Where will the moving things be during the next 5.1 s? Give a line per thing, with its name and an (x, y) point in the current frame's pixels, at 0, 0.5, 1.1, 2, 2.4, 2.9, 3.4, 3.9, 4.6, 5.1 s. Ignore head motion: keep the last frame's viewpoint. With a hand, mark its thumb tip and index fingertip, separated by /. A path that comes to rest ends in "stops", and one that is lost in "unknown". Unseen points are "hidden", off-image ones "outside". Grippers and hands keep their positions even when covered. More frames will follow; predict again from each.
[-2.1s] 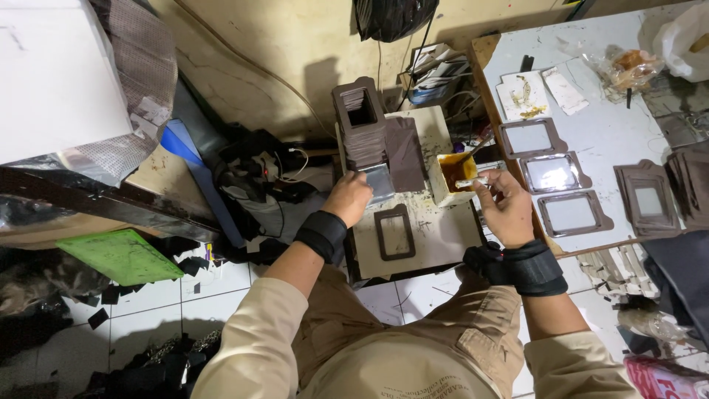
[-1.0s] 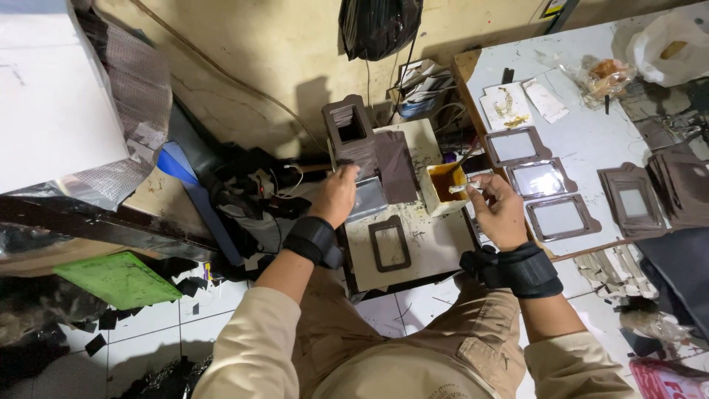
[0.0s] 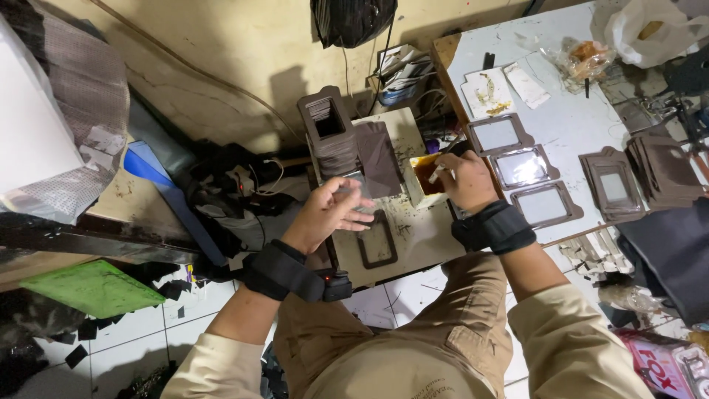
clear plastic sheet: (363, 206) (386, 206) (402, 232) (394, 222) (399, 223) (399, 220) (402, 235) (405, 227) (389, 204) (359, 190)
small white glue applicator: (438, 173) (447, 180) (422, 198) (433, 209) (440, 215) (456, 207) (424, 207) (435, 220) (463, 193) (439, 170)
left hand: (358, 192)/(359, 186) (385, 214)/(392, 194) (402, 242)/(416, 218) (398, 238)/(414, 216) (396, 232)/(411, 209) (389, 229)/(399, 203) (402, 244)/(419, 218) (397, 236)/(413, 210) (384, 221)/(392, 200) (357, 196)/(359, 183)
right hand: (440, 175)/(437, 165) (455, 175)/(446, 166) (433, 200)/(423, 181) (438, 212)/(431, 197) (447, 219)/(440, 205) (463, 213)/(460, 196) (428, 209)/(422, 192) (440, 225)/(433, 210) (474, 199)/(472, 187) (441, 176)/(439, 165)

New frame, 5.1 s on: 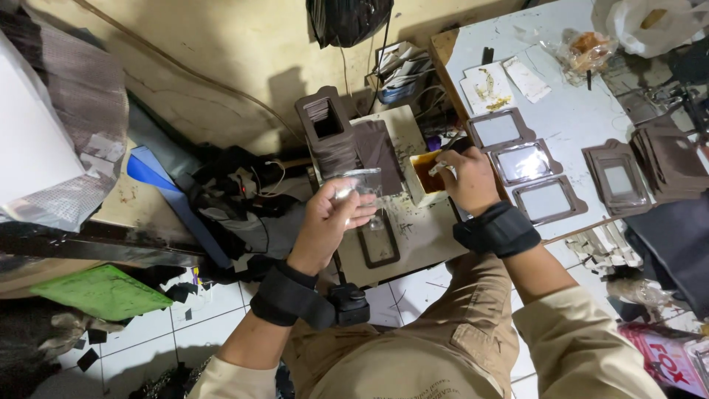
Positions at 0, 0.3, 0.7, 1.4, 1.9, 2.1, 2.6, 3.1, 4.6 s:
clear plastic sheet: (358, 190) (357, 185) (372, 196) (390, 203) (383, 200) (380, 196) (375, 192) (373, 185) (381, 195)
small white glue applicator: (440, 167) (435, 168) (444, 181) (433, 166) (428, 181) (429, 192) (429, 213) (448, 205) (431, 220)
left hand: (355, 195)/(358, 182) (360, 198)/(363, 181) (376, 199)/(375, 177) (392, 211)/(395, 183) (392, 211)/(396, 183) (389, 208)/(392, 181) (384, 202)/(386, 176) (380, 199)/(376, 201) (383, 204)/(373, 213)
right hand: (442, 173)/(439, 163) (436, 171)/(434, 161) (443, 178)/(440, 170) (440, 170)/(443, 155) (436, 185)/(439, 170) (434, 196)/(434, 180) (434, 217)/(434, 201) (455, 211)/(456, 193) (436, 225)/(435, 210)

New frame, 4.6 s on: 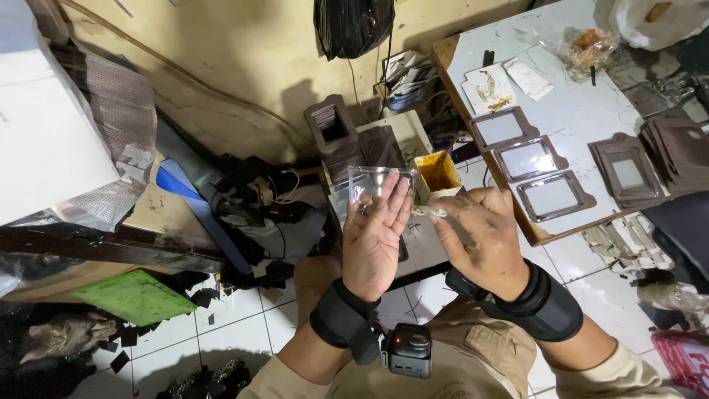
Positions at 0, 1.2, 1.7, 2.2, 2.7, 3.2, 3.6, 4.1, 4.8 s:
clear plastic sheet: (381, 191) (384, 180) (388, 184) (408, 204) (397, 202) (394, 195) (388, 190) (378, 186) (359, 193)
small white glue applicator: (429, 212) (483, 196) (476, 185) (451, 183) (446, 194) (439, 209) (435, 225) (477, 215) (462, 201)
left hand: (383, 200)/(374, 208) (390, 192)/(367, 186) (403, 201)/(391, 201) (413, 222)/(404, 192) (409, 219)/(400, 186) (401, 209)/(390, 177) (394, 203)/(381, 172) (387, 202)/(374, 170) (372, 211)/(361, 185)
right hand: (434, 216)/(431, 201) (489, 204)/(498, 191) (478, 191)/(489, 176) (459, 189)/(466, 172) (454, 200)/(456, 190) (447, 218)/(445, 207) (442, 229)/(437, 221) (487, 223)/(489, 214) (462, 223)/(458, 219)

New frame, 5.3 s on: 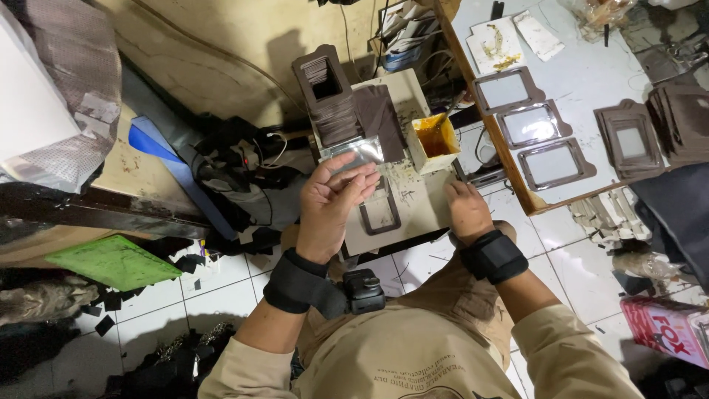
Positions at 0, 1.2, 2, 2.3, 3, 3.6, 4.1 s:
clear plastic sheet: (353, 157) (393, 202) (395, 198) (398, 205) (384, 210) (378, 211) (377, 212)
small white glue applicator: (458, 172) hidden hidden hidden (457, 192) stops
left hand: (365, 178)/(356, 152) (397, 224)/(402, 234) (357, 204)/(363, 196) (376, 210)/(372, 208) (366, 213)/(365, 217) (363, 218)/(362, 220) (360, 218)/(360, 219)
right hand: (450, 199)/(445, 192) (412, 204)/(421, 169) (430, 194)/(440, 162) (425, 196)/(435, 164) (402, 202)/(408, 182) (393, 203)/(397, 212) (393, 206)/(397, 189)

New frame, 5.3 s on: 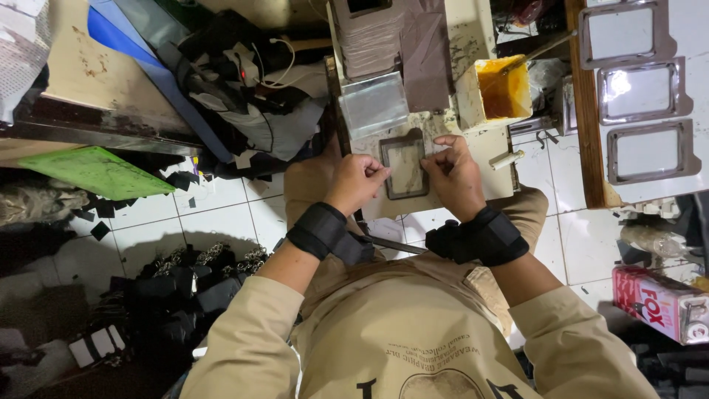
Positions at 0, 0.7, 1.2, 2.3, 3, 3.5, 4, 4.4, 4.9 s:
clear plastic sheet: (405, 167) (407, 167) (404, 167) (407, 167) (416, 164) (415, 166) (414, 166) (417, 168) (419, 173)
brown card holder frame: (404, 166) (404, 166) (404, 166) (404, 166) (416, 163) (416, 165) (414, 165) (418, 167) (420, 172)
left hand: (385, 172)/(384, 173) (386, 172)/(384, 173) (387, 171)/(383, 172) (389, 169)/(385, 172) (379, 173)/(377, 161) (396, 182)/(397, 156) (395, 186)/(395, 156) (399, 191)/(397, 156) (391, 177)/(400, 168)
right hand: (424, 163)/(436, 144) (426, 165)/(436, 145) (424, 166)/(435, 145) (424, 167)/(438, 143) (435, 162)/(445, 137) (434, 164)/(444, 138) (436, 177)/(440, 136) (438, 181)/(443, 146) (439, 177)/(441, 128)

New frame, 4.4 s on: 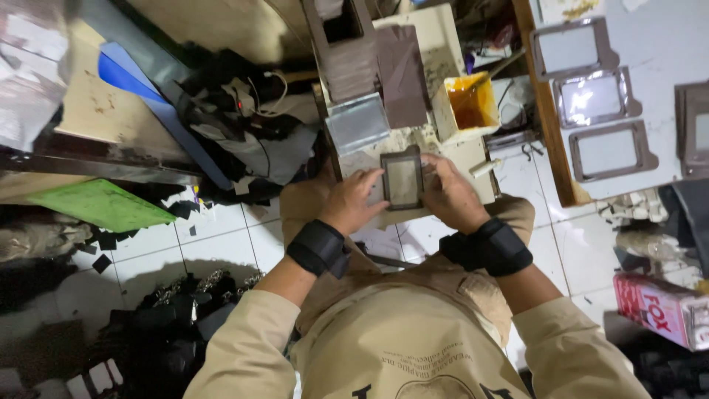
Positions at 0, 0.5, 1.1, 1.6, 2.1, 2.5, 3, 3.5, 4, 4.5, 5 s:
left hand: (386, 204)/(383, 170) (378, 191)/(386, 181) (379, 191)/(394, 182) (386, 188)/(389, 186) (402, 206)/(395, 175) (398, 205)/(392, 169) (394, 218)/(400, 212) (387, 218)/(380, 221) (384, 225)/(384, 219) (388, 228)/(387, 219) (390, 226)/(392, 214)
right hand: (422, 192)/(424, 159) (423, 188)/(420, 142) (408, 184)/(407, 140) (433, 184)/(431, 143) (433, 182)/(430, 141) (433, 209)/(424, 167) (430, 211)/(421, 170) (422, 215)/(414, 168) (403, 210)/(387, 168) (394, 196)/(381, 146) (396, 181)/(384, 134)

